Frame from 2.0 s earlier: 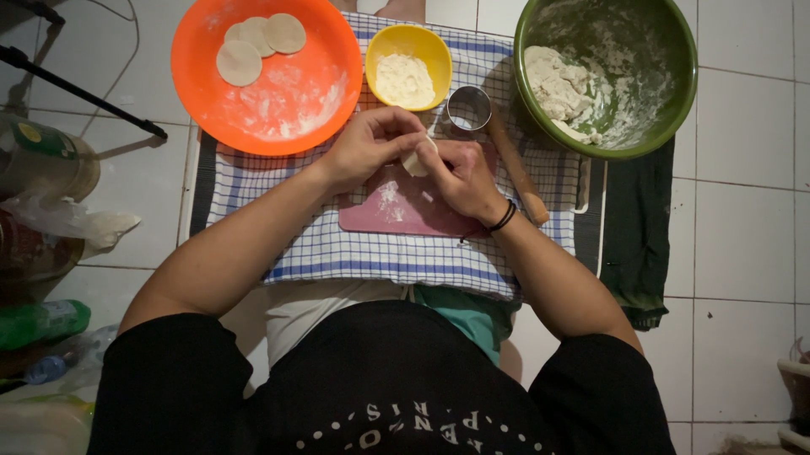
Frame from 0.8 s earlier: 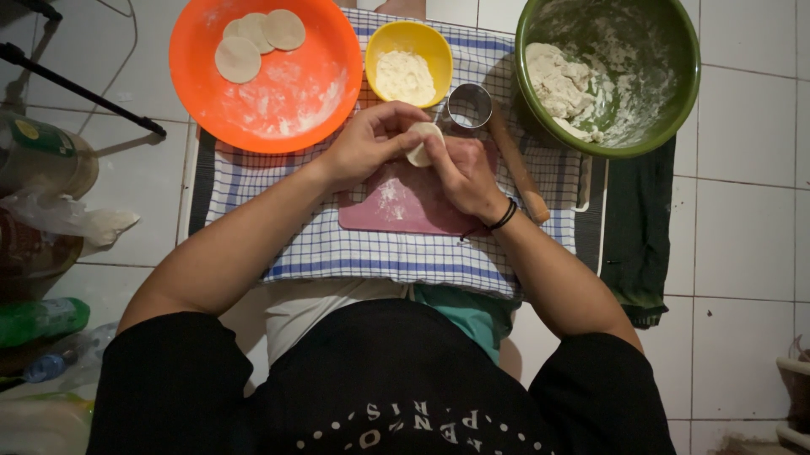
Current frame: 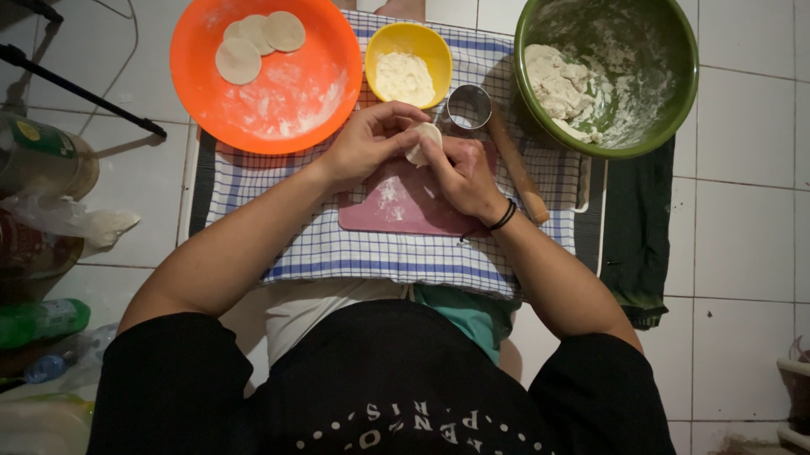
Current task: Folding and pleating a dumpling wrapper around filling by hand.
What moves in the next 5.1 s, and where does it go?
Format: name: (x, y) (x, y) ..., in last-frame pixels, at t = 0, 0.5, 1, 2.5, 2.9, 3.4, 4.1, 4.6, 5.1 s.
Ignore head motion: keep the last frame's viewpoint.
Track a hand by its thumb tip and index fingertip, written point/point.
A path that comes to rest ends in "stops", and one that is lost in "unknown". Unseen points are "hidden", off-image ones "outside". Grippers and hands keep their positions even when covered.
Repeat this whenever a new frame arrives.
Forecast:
left hand: (423, 133)/(427, 114) (425, 132)/(427, 104) (425, 133)/(428, 105) (424, 135)/(430, 111) (423, 136)/(428, 121) (422, 135)/(430, 117) (428, 133)/(433, 114) (423, 133)/(428, 114) (425, 135)/(424, 136)

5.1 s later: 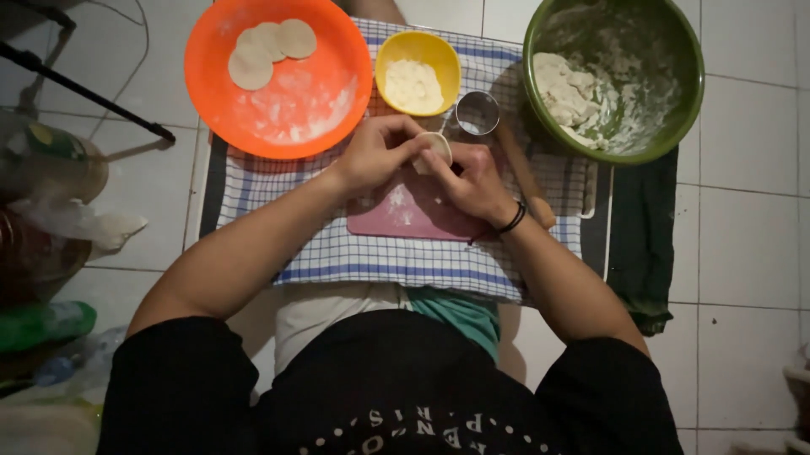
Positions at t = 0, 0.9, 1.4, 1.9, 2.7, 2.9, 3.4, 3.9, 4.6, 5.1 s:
left hand: (432, 141)/(431, 143) (428, 129)/(428, 129) (429, 139)/(427, 144) (428, 136)/(429, 143) (429, 138)/(428, 138) (420, 130)/(420, 139) (429, 144)/(430, 150) (434, 155)/(432, 156) (426, 150)/(413, 150) (426, 152)/(416, 149)
right hand: (421, 154)/(441, 181) (424, 156)/(440, 179) (425, 157)/(434, 180) (421, 161)/(435, 185) (420, 158)/(436, 184) (420, 162)/(433, 186) (417, 170)/(433, 189) (420, 168)/(440, 192) stops

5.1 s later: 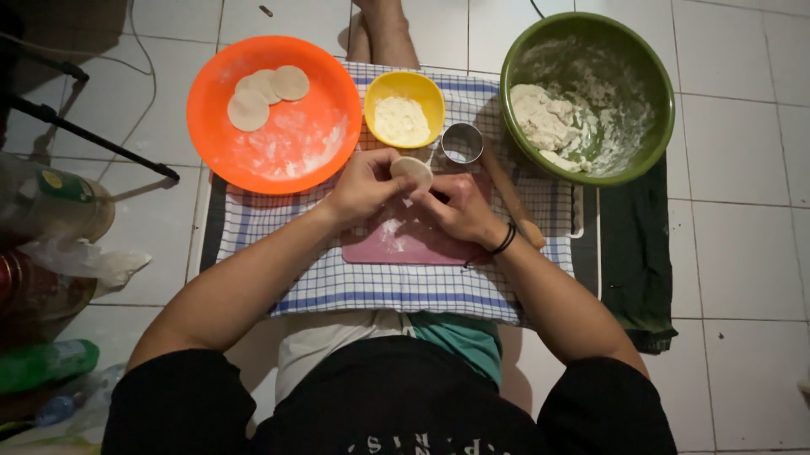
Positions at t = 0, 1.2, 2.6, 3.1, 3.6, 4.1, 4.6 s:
round white dumpling wrapper: (411, 174) (419, 172) (416, 183) (420, 186) (421, 188) (422, 188) (422, 176)
left hand: (419, 182)/(408, 180) (414, 159)/(416, 167) (418, 179)/(414, 180) (418, 170)/(417, 171) (422, 178)/(421, 181) (424, 179)/(420, 179) (421, 166)/(421, 166)
right hand: (413, 193)/(427, 210) (417, 184)/(434, 205) (410, 196)/(427, 213) (412, 199)/(432, 215) (409, 197)/(433, 215) (408, 199)/(432, 213) (416, 179)/(427, 194)

